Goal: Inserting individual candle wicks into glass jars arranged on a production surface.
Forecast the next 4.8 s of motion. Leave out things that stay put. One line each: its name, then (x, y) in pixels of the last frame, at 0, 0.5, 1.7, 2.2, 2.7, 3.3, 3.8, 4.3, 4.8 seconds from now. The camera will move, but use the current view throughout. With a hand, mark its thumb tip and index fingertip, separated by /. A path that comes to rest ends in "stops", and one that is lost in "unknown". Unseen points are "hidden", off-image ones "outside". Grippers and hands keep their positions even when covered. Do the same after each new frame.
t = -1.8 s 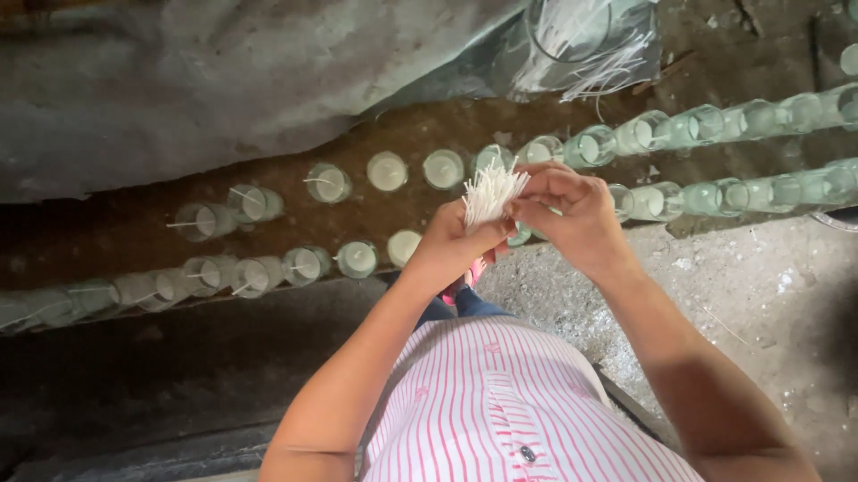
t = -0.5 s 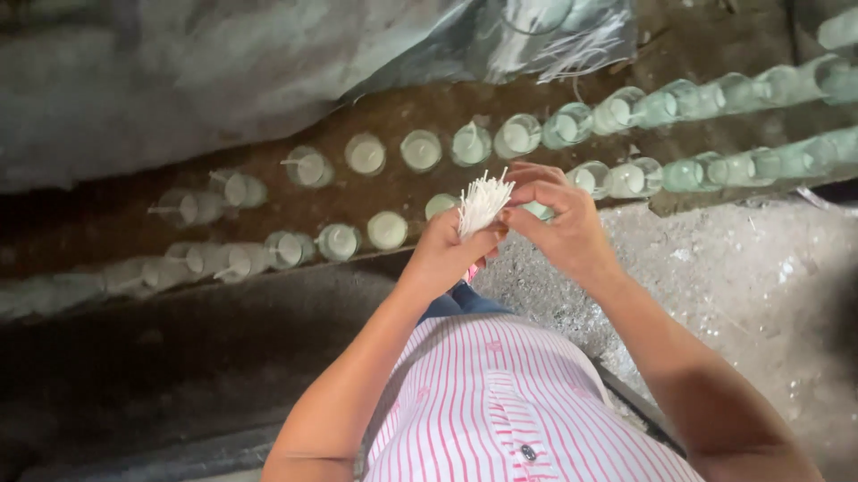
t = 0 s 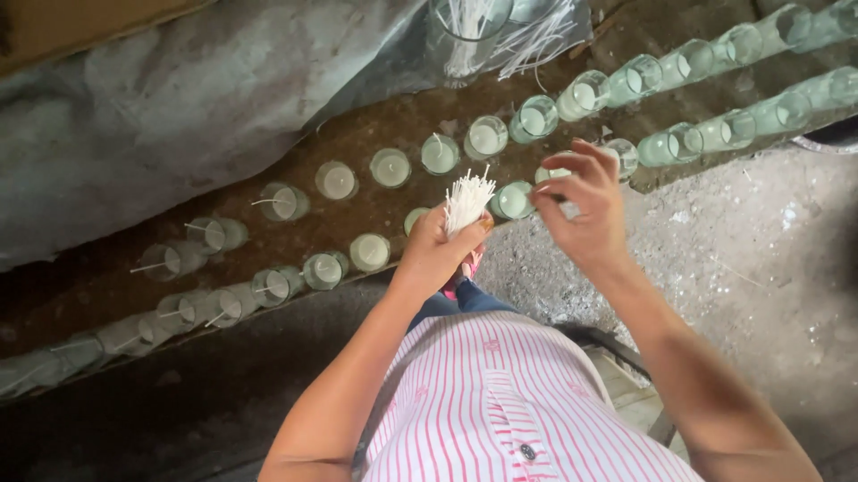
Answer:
bundle of white wicks: (466, 204) (475, 201) (455, 201) (445, 198) (429, 162) (419, 161) (433, 175) (478, 159) (506, 144)
single white wick: hidden hidden (496, 127) (487, 139) (478, 144) (484, 137) stops
single white wick: hidden hidden hidden hidden hidden hidden hidden (505, 145) (592, 82)
left hand: (484, 228)/(485, 225) (493, 227)/(494, 227) (488, 207)/(493, 217) (479, 199)/(481, 211) (468, 164)/(466, 171) (453, 158)/(456, 173) (470, 177)/(465, 187) (508, 175)/(508, 179) (536, 158)/(534, 165)
right hand: (531, 189)/(535, 190) (520, 197)/(526, 188) (509, 121)/(514, 117) (486, 134)/(492, 131) (493, 144)/(491, 153) (522, 128)/(521, 127) (486, 131)/(493, 128) (518, 150)/(502, 136) (591, 91)/(592, 82)

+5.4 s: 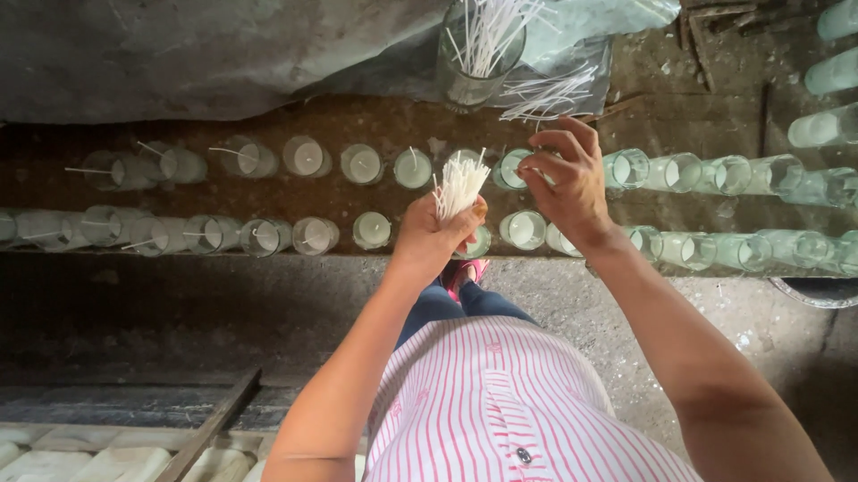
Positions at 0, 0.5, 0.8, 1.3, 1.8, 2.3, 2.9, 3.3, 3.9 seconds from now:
bundle of white wicks: (459, 186) (500, 203) (515, 208) (475, 207) (471, 216) (521, 225) (551, 225) (541, 212) (537, 213)
single white wick: hidden hidden (544, 215) (549, 231) (529, 235) hidden hidden hidden hidden
single white wick: hidden hidden hidden hidden hidden (549, 234) (639, 241) (605, 240) (601, 227)
left hand: (487, 209)/(481, 209) (521, 231)/(512, 237) (538, 238)/(532, 243) (500, 227)/(492, 244) (492, 243)/(491, 248) (530, 256)/(528, 258) (559, 253)/(549, 258) (549, 244)/(543, 247) (545, 242)/(534, 250)
right hand: (521, 164)/(525, 166) (517, 220)/(527, 212) (537, 231)/(540, 222) (561, 228)/(565, 229) (533, 231)/(536, 235) (538, 248)/(547, 243) (609, 248)/(617, 246) (600, 245)/(603, 245) (596, 231)/(599, 236)

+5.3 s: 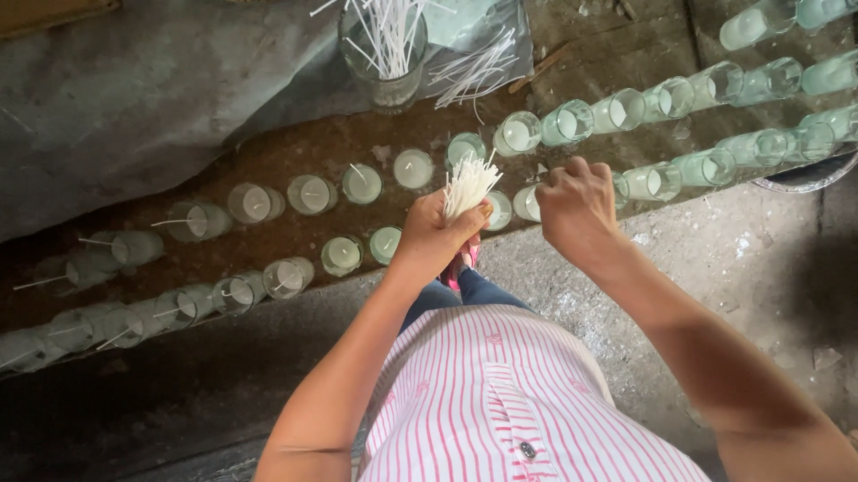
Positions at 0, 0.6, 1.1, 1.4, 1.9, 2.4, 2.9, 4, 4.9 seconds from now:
bundle of white wicks: (468, 187) (497, 188) (557, 178) (537, 178) (477, 188) (508, 171) (533, 161) (570, 170) (641, 181)
single white wick: (536, 191) hidden hidden hidden (545, 209) stops
single white wick: hidden (525, 191) (596, 173) (590, 158) (520, 132) hidden hidden (525, 136) (525, 136)
single white wick: hidden hidden hidden hidden hidden (542, 154) (587, 117) (574, 125) (574, 125)
left hand: (490, 209)/(484, 216) (515, 214)/(508, 224) (584, 195)/(582, 202) (567, 187)/(571, 200) (507, 193)/(507, 204) (540, 177)/(538, 189) (563, 174)/(561, 189) (599, 184)/(590, 198) (658, 206)/(649, 212)
right hand: (553, 206)/(551, 214) (520, 206)/(525, 190) (587, 187)/(588, 178) (599, 152)/(597, 149) (525, 122)/(529, 123) (552, 166)/(547, 155) (593, 111)/(597, 111) (651, 172)/(658, 172) (654, 194)/(654, 186)

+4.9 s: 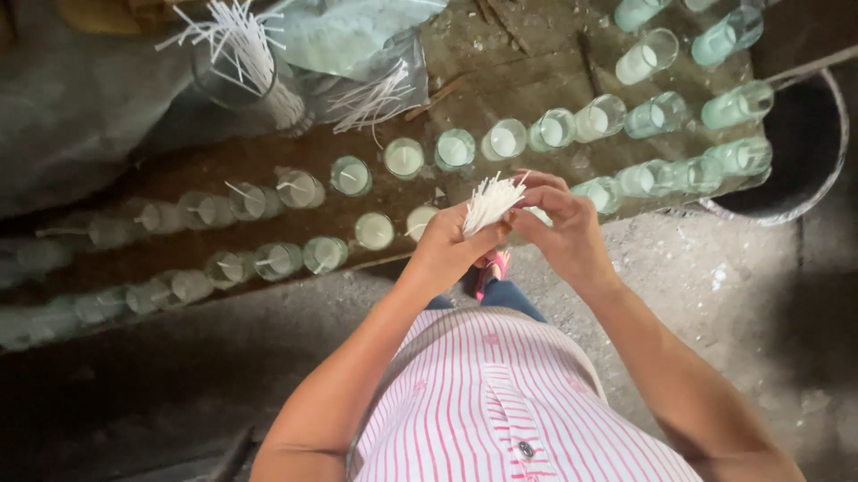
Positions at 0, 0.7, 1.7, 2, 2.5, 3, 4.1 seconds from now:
bundle of white wicks: (489, 205) (510, 218) (514, 192) (501, 182) (466, 177) (482, 167) (511, 161)
single white wick: (512, 212) (565, 213) (548, 212) stops
single white wick: hidden hidden (540, 181) (545, 173) (513, 138) hidden hidden
left hand: (505, 230)/(500, 235) (536, 233)/(533, 239) (536, 210)/(531, 220) (522, 198)/(520, 208) (494, 189)/(493, 200) (508, 181)/(504, 189) (539, 173)/(536, 183)
right hand: (508, 218)/(512, 210) (569, 206)/(572, 206) (538, 195)/(543, 189) (552, 172)/(553, 166) (516, 128)/(523, 132) (525, 160)/(518, 147) (565, 127)/(567, 127)

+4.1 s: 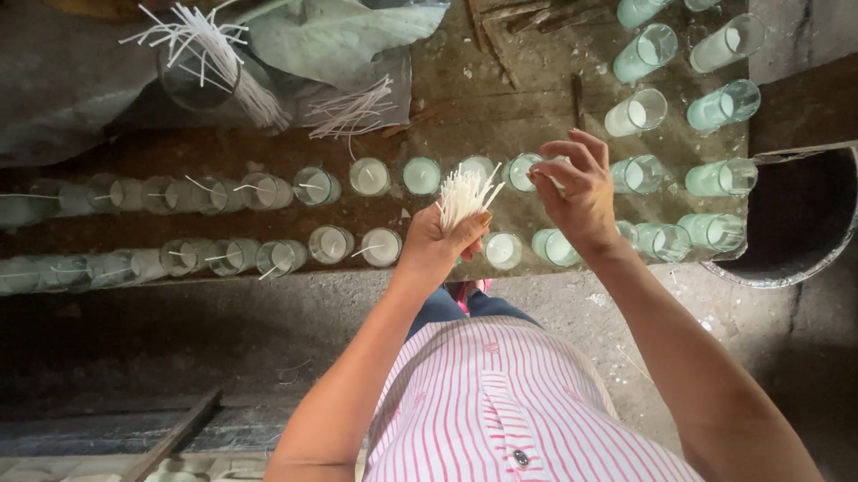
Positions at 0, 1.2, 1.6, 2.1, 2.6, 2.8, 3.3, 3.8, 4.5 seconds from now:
bundle of white wicks: (464, 199) (519, 228) (530, 234) (520, 218) (527, 212) (536, 207) (590, 226) (605, 254) (655, 251)
single white wick: hidden hidden hidden (609, 187) (578, 172) (570, 169) stops
single white wick: hidden hidden hidden hidden hidden hidden (692, 229) (623, 243) hidden
left hand: (488, 217)/(486, 225) (545, 248)/(534, 258) (551, 255)/(542, 261) (540, 240)/(530, 244) (546, 233)/(537, 236) (558, 231)/(545, 234) (614, 248)/(602, 254) (631, 271)/(620, 278) (680, 272)/(666, 279)
right hand: (534, 170)/(535, 171) (581, 248)/(583, 252) (571, 254)/(573, 241) (618, 185)/(618, 184) (585, 172)/(591, 169) (602, 185)/(602, 171) (701, 225)/(706, 228) (627, 234)/(632, 238) (671, 263)/(673, 261)

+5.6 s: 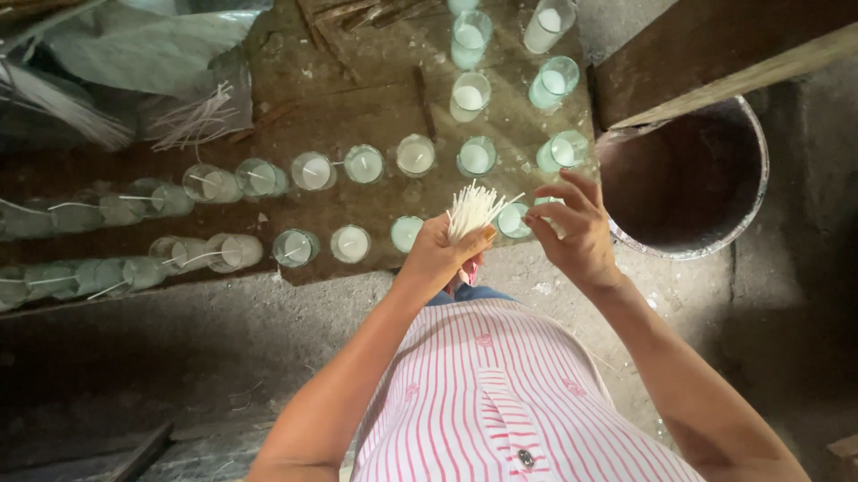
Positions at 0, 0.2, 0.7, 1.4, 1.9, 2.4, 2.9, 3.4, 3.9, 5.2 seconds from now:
bundle of white wicks: (473, 213) (483, 205) (487, 199) (484, 193) (471, 192) (458, 198) (449, 200) (482, 196) (486, 187) (459, 199)
single white wick: (521, 218) (529, 212) (513, 230) (523, 236) (513, 233) (515, 223) (513, 221) (511, 225) (526, 219) (505, 217)
left hand: (494, 236)/(483, 244) (507, 224)/(492, 236) (510, 220)/(501, 227) (507, 216)/(505, 218) (499, 207)/(492, 221) (488, 218)/(484, 233) (479, 217)/(475, 235) (504, 215)/(499, 223) (508, 204)/(504, 219) (478, 212)/(477, 219)
right hand: (530, 214)/(532, 216) (537, 217)/(537, 215) (516, 230)/(506, 194) (539, 227)/(534, 217) (593, 220)/(582, 220) (524, 218)/(521, 225) (522, 216)/(523, 217) (518, 220)/(521, 221) (536, 214)/(528, 216) (519, 217)/(516, 221)

